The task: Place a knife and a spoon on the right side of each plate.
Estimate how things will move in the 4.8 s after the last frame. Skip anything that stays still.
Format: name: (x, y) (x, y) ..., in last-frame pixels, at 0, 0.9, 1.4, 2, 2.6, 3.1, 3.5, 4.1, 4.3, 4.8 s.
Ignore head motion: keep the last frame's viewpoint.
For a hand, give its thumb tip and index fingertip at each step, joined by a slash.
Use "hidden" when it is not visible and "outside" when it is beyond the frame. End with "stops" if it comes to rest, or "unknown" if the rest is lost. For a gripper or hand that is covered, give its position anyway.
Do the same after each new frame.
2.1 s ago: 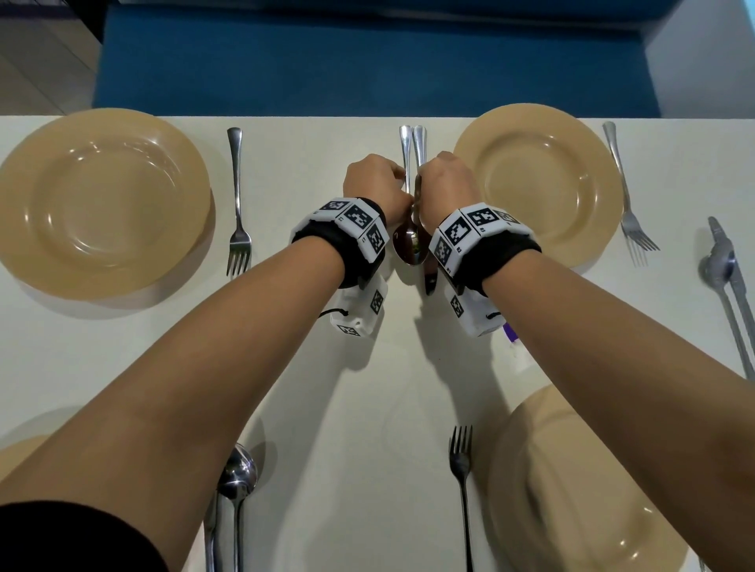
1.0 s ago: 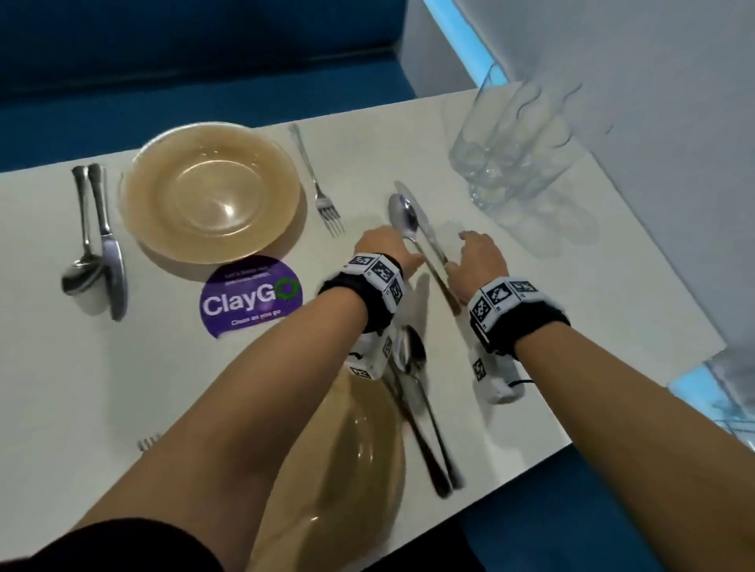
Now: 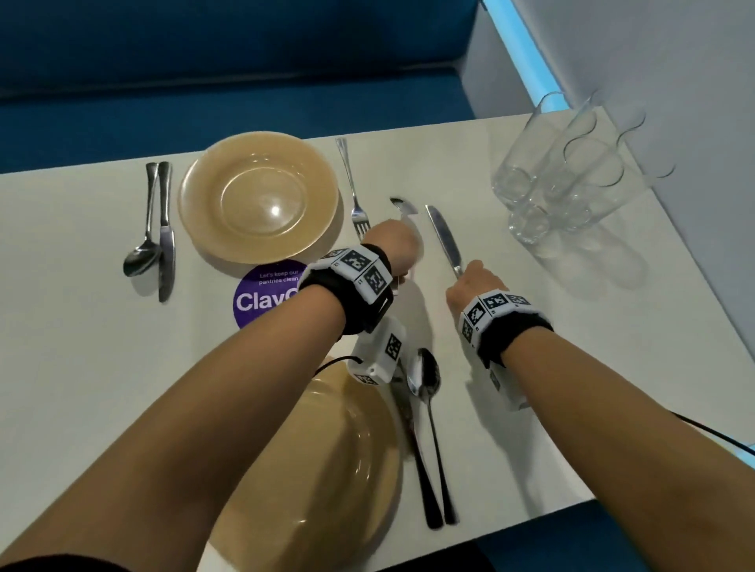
silver spoon: (403, 222) (31, 295) outside outside outside outside outside outside outside outside
silver table knife: (454, 262) (73, 266) outside outside outside outside outside outside outside outside
clear drinking glass: (562, 192) (562, 192) hidden hidden hidden hidden hidden (71, 267) hidden hidden
clear drinking glass: (608, 185) hidden hidden hidden hidden hidden hidden outside hidden hidden
left hand: (398, 241)/(406, 252) (42, 305)/(75, 331) outside outside outside outside outside outside outside outside
right hand: (467, 284)/(472, 281) (45, 278)/(57, 313) outside outside outside outside outside outside outside outside

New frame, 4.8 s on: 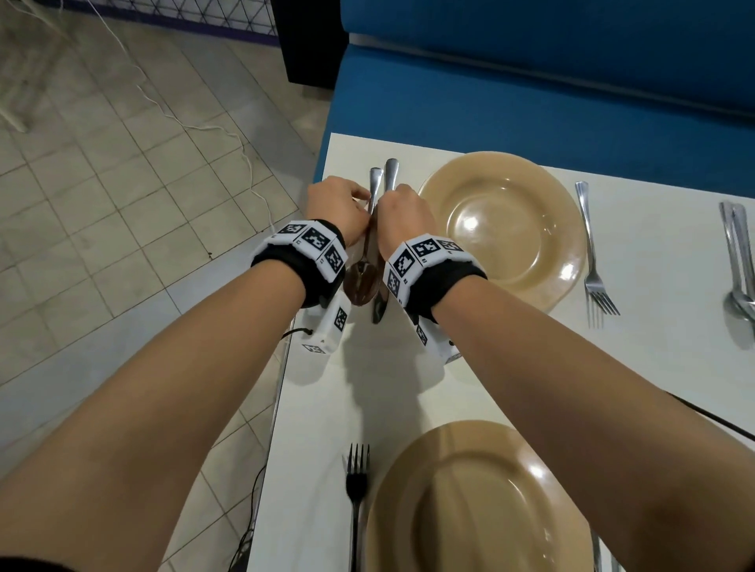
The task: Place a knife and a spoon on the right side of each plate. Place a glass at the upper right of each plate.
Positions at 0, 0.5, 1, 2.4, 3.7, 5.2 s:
silver spoon: (369, 233) (372, 223) (376, 216) (391, 214) stops
silver table knife: (385, 239) (387, 238) (389, 232) (399, 223) stops
left hand: (361, 209)/(371, 197) (366, 199)/(373, 189) (362, 196)/(376, 188) (717, 230)/(695, 197) outside (570, 360)/(506, 303)
right hand: (394, 209)/(384, 199) (390, 206)/(384, 203) (389, 200)/(383, 193) outside outside (636, 400)/(685, 333)

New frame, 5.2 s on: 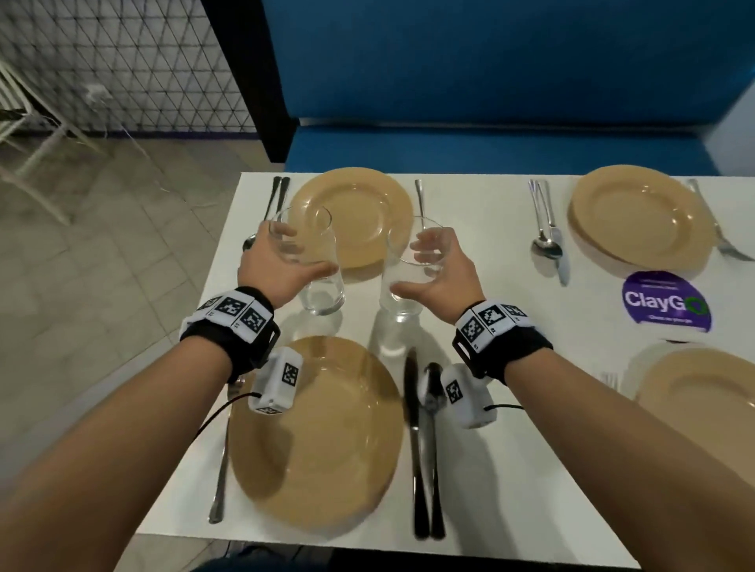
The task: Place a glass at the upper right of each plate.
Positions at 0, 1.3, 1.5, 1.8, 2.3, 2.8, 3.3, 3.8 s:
clear drinking glass: (313, 259) (269, 260) (268, 257) (267, 255) (269, 253) (269, 253) (264, 243) hidden
clear drinking glass: (409, 268) (395, 309) (395, 308) (393, 306) (392, 304) (394, 304) (386, 317) (386, 317)
left hand: (341, 264)/(300, 235) (296, 272)/(265, 234) (292, 270)/(263, 233) (291, 265)/(260, 230) (292, 265)/(260, 229) (293, 263)/(257, 224) (369, 188)/(314, 136) outside
right hand: (392, 287)/(421, 241) (371, 334)/(388, 283) (370, 334)/(388, 284) (371, 332)/(387, 282) (371, 332)/(389, 280) (372, 330)/(390, 279) (464, 275)/(487, 213) outside

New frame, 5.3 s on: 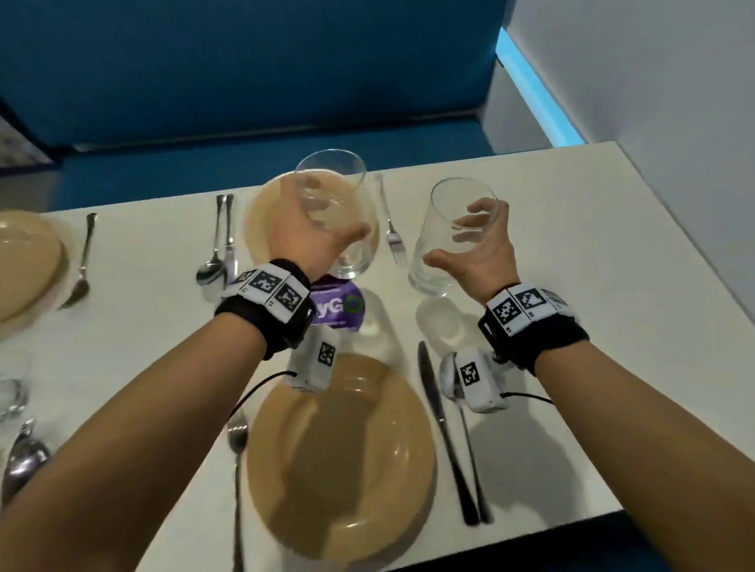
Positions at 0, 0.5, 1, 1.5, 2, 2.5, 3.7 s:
clear drinking glass: (339, 212) (254, 264) (261, 261) stops
clear drinking glass: (448, 236) (366, 308) (369, 310) (369, 322) (370, 325) stops
left hand: (375, 223)/(326, 187) (265, 282)/(217, 255) (273, 278)/(224, 247) (267, 272)/(217, 238) (262, 271)/(217, 239) (259, 274)/(215, 237) (260, 285)/(206, 247)
right hand: (430, 252)/(473, 209) (372, 309)/(408, 271) (370, 316)/(405, 272) (372, 328)/(402, 278) (373, 335)/(405, 281) (373, 335)/(402, 283) (376, 336)/(410, 282)

